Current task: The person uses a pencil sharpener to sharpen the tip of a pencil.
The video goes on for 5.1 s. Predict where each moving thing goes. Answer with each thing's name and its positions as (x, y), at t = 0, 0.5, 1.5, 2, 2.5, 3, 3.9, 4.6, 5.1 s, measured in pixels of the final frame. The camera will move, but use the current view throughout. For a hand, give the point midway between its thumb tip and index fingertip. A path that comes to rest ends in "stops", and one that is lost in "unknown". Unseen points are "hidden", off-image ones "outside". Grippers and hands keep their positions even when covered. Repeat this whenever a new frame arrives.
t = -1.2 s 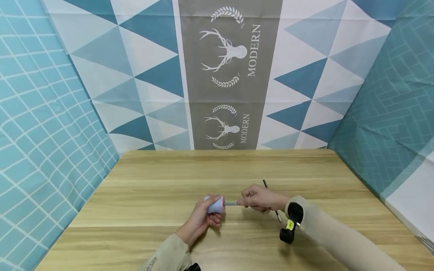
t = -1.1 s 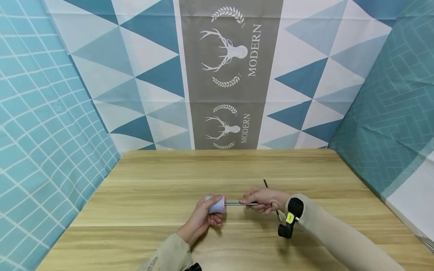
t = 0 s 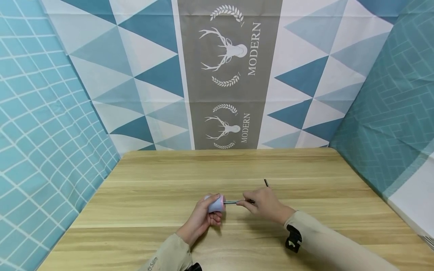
green striped pencil: (245, 202) (248, 205) (250, 207) (252, 208) (261, 206) (251, 209) (246, 202) (248, 207) (246, 203)
right hand: (240, 207) (241, 208) (242, 211) (246, 212) (257, 210) (245, 213) (241, 206) (242, 208) (239, 206)

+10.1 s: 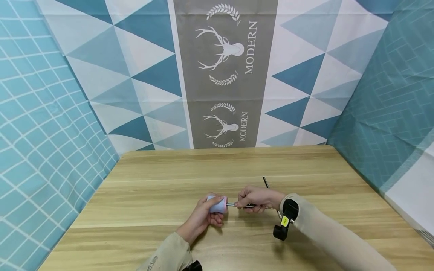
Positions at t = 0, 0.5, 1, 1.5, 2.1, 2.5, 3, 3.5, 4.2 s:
green striped pencil: (248, 206) (248, 203) (267, 195) (287, 187) (285, 193) stops
black striped pencil: (272, 197) (272, 197) (272, 197) (272, 197) (272, 197) (272, 197) (272, 197) (270, 198) (251, 199)
right hand: (236, 210) (242, 209) (255, 193) (278, 181) (279, 189) (279, 187) (271, 196) (270, 205) (256, 202)

